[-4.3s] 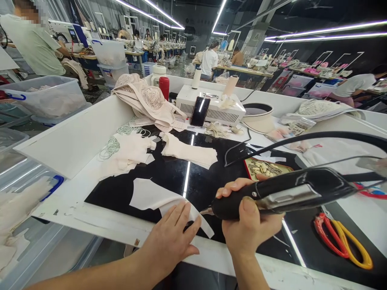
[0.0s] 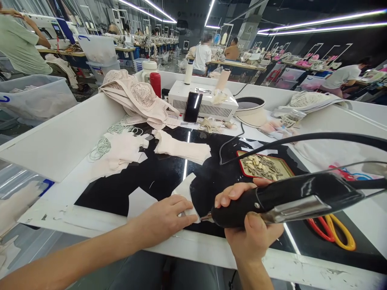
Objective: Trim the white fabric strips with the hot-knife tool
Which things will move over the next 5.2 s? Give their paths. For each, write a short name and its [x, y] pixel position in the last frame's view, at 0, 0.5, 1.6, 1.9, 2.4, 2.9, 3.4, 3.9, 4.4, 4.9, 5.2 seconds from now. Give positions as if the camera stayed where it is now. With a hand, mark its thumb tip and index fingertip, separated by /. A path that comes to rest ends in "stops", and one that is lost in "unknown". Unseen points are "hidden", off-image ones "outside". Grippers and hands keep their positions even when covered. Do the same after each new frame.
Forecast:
black hot-knife tool: [284, 201] [271, 190] [261, 182] [260, 182] [262, 184] [251, 173] [244, 168] [243, 168] [242, 169] [243, 171] [244, 166]
white fabric piece: [175, 197] [175, 197] [177, 204] [177, 204] [175, 204] [175, 206] [176, 207] [169, 214] [169, 216] stops
left hand: [186, 217]/[198, 218] [184, 215]/[197, 218] [185, 216]/[190, 210] [182, 215]/[187, 207] [181, 214]/[188, 207] [181, 215]/[188, 207] [179, 216]/[188, 207] [180, 190]/[187, 193] [172, 185]/[185, 193] [168, 188]/[183, 196] [168, 188]/[183, 197]
right hand: [247, 206]/[258, 182] [237, 193]/[249, 175] [226, 185]/[240, 170] [226, 185]/[240, 170] [224, 186]/[238, 170] [218, 175]/[232, 162] [214, 168]/[229, 157] [212, 168]/[227, 156] [212, 170]/[226, 157] [211, 171]/[224, 158] [212, 164]/[227, 153]

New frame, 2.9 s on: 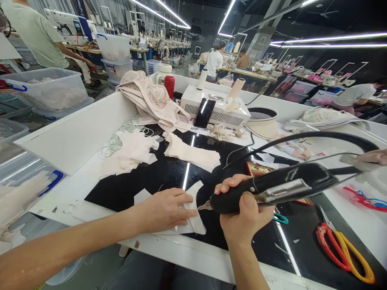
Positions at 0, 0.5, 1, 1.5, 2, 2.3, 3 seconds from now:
black hot-knife tool: [271, 188] [262, 182] [261, 181] [261, 183] [262, 185] [263, 180] [250, 169]
white fabric piece: [183, 212] [184, 212] [176, 219] [176, 221] stops
left hand: [188, 222]/[197, 214] [186, 222]/[195, 214] [189, 196]/[196, 199] [180, 189]/[193, 199] [176, 192]/[191, 202] stops
right hand: [239, 187]/[252, 175] [233, 179]/[249, 169] [231, 179]/[246, 168] [232, 181]/[246, 169] [231, 182]/[245, 170] [233, 175]/[247, 165] [225, 166]/[239, 157]

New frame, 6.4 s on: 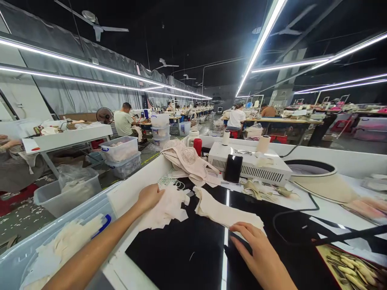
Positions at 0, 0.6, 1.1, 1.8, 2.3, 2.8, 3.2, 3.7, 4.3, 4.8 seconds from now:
black hot-knife tool: outside outside outside outside outside outside outside outside [339, 269] [301, 247]
white fabric piece: [162, 208] [161, 208] [187, 259] [190, 283] outside [212, 265] [202, 280] [199, 283] outside outside
left hand: [164, 190]/[159, 194] [163, 189]/[158, 194] [189, 232]/[181, 234] [201, 252]/[191, 269] [209, 264]/[190, 271] [194, 250]/[188, 255] [190, 273]/[184, 281] outside outside outside
right hand: [231, 237]/[229, 231] [213, 268]/[208, 265] [210, 263]/[197, 269] outside unknown

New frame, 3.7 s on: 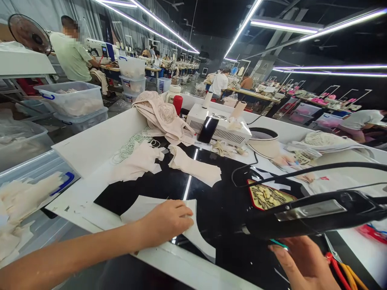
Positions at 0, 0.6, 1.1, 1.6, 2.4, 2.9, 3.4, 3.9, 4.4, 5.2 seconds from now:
black hot-knife tool: [311, 216] [274, 194] [253, 183] [255, 185] [256, 183] [256, 183] [254, 183] [248, 183] [287, 203] [299, 224]
white fabric piece: [166, 214] [169, 222] [168, 221] [168, 220] [166, 219] [165, 218] [165, 219] [164, 219] [164, 213] [167, 207]
left hand: [185, 222]/[186, 226] [200, 229]/[199, 233] [200, 230]/[201, 232] [200, 228]/[202, 231] [199, 228]/[201, 228] [199, 227]/[201, 227] [199, 228]/[201, 227] [200, 229]/[200, 226] [191, 207]/[196, 206] [206, 235]/[201, 246]
right hand: [272, 240]/[280, 223] [250, 190]/[270, 177] [240, 185]/[250, 172] [241, 188]/[249, 175] [238, 189]/[246, 176] [239, 188]/[247, 174] [235, 188]/[245, 175] [230, 188]/[238, 176] [263, 206]/[271, 190] [262, 226]/[270, 205]

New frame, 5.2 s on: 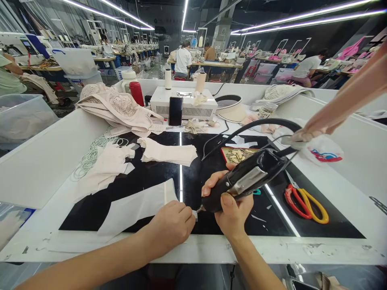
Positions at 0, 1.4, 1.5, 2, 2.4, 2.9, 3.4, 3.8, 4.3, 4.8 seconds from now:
black hot-knife tool: [244, 180] [246, 178] [242, 179] [244, 180] [248, 186] [248, 186] [241, 180] [223, 174] [234, 177] [228, 183]
left hand: [189, 215]/[187, 227] [189, 214]/[185, 223] [190, 213]/[186, 222] [190, 214]/[187, 222] [191, 215]/[191, 219] [183, 212]/[183, 215] [180, 210]/[180, 216] stops
right hand: [221, 192]/[228, 169] [223, 191]/[231, 169] [219, 191]/[227, 172] [220, 191]/[229, 171] [224, 198]/[231, 173] [222, 199]/[229, 174] [217, 190]/[225, 168] [201, 182]/[211, 163] [211, 184]/[222, 166] [205, 193]/[215, 170]

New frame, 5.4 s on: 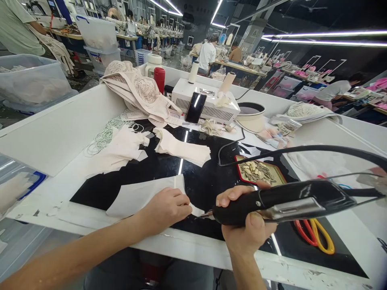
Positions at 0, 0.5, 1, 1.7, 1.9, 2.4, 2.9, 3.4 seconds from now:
black hot-knife tool: [281, 204] [277, 199] [272, 181] [248, 174] [246, 173] [243, 173] [241, 174] [238, 178]
white fabric piece: [152, 194] [152, 193] [170, 199] [167, 211] [166, 211] [162, 213] stops
left hand: [186, 207]/[184, 213] [190, 209]/[190, 210] [169, 206]/[171, 211] [184, 212]/[189, 200] [182, 211]/[190, 199] [176, 211]/[190, 196] stops
right hand: [250, 209]/[260, 184] [248, 204]/[255, 182] [248, 182]/[256, 169] [228, 177]/[231, 171] [226, 178]/[228, 170] [222, 178]/[229, 166] [220, 178]/[223, 170] [217, 183]/[222, 175]

